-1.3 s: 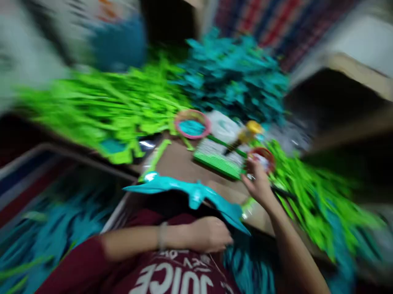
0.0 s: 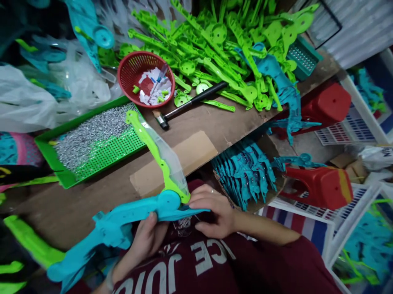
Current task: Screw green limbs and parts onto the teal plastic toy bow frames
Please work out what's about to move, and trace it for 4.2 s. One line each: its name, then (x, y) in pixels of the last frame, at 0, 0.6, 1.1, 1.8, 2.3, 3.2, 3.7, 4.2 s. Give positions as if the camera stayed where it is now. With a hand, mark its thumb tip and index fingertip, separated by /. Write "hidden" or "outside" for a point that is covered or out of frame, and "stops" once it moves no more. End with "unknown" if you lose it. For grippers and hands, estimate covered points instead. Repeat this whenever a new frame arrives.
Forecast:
teal toy bow with green limbs: (114, 227) (121, 221) (109, 213) (110, 209) (123, 192) outside outside (40, 218)
yellow electric screwdriver: hidden hidden hidden hidden hidden hidden (19, 94) (37, 74)
left hand: (152, 209)/(165, 195) (161, 200)/(170, 187) (172, 200)/(180, 191) (175, 192)/(186, 196) (194, 171)/(210, 180) (122, 151)/(129, 135) (142, 161)/(148, 151) (178, 171)/(179, 159)
right hand: (196, 228)/(189, 207) (201, 180)/(189, 173) (174, 176)/(182, 176) (181, 175)/(184, 169) (183, 158)/(182, 156) outside (87, 136)/(65, 102) (75, 105)/(78, 83)

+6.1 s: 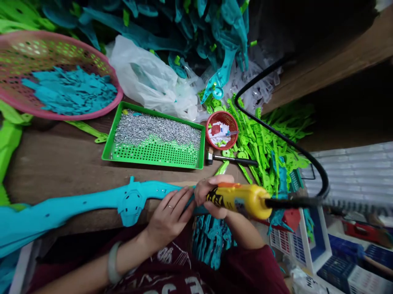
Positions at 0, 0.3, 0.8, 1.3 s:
teal toy bow with green limbs: (131, 201) (131, 199) (130, 194) (132, 212)
yellow electric screwdriver: hidden (231, 130) (217, 128) (212, 125)

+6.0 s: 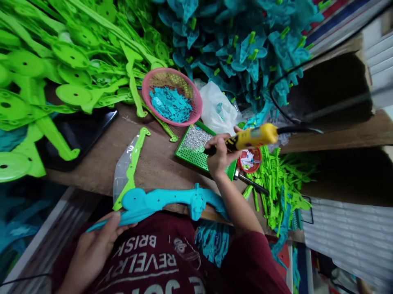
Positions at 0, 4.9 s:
yellow electric screwdriver: (246, 140) (258, 158)
left hand: (121, 211)/(129, 212) (116, 212)/(122, 206)
right hand: (219, 139)/(232, 126) (244, 154)/(250, 155)

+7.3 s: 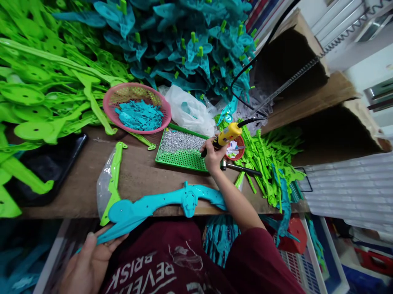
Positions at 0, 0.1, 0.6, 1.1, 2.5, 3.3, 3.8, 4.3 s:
teal toy bow with green limbs: (189, 198) (188, 199) (185, 200) (184, 202) (190, 211) (188, 200) (185, 203) (187, 202)
yellow electric screwdriver: (224, 137) (225, 138) (226, 136) (225, 135) (211, 140) (180, 123) stops
black-handled hammer: (241, 168) (241, 168) (241, 168) (241, 168) (241, 168) (241, 168) (254, 197) (268, 198)
right hand: (207, 140)/(213, 140) (208, 139)/(213, 140) (209, 138)/(218, 135) (208, 138)/(216, 136) (185, 158)/(193, 143) (239, 173)/(232, 168) (253, 199)/(247, 185) (261, 205)/(261, 192)

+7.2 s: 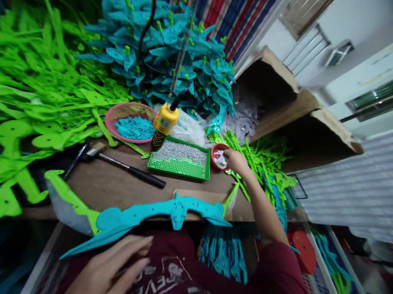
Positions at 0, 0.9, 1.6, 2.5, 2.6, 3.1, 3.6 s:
teal toy bow with green limbs: (178, 210) (163, 203) (162, 201) (155, 199) stops
left hand: (154, 260)/(165, 237) (190, 207)/(195, 194) (190, 203)/(187, 192) stops
right hand: (221, 157)/(220, 159) (221, 153)/(220, 152) (202, 210)/(198, 206) (203, 207)/(198, 202) stops

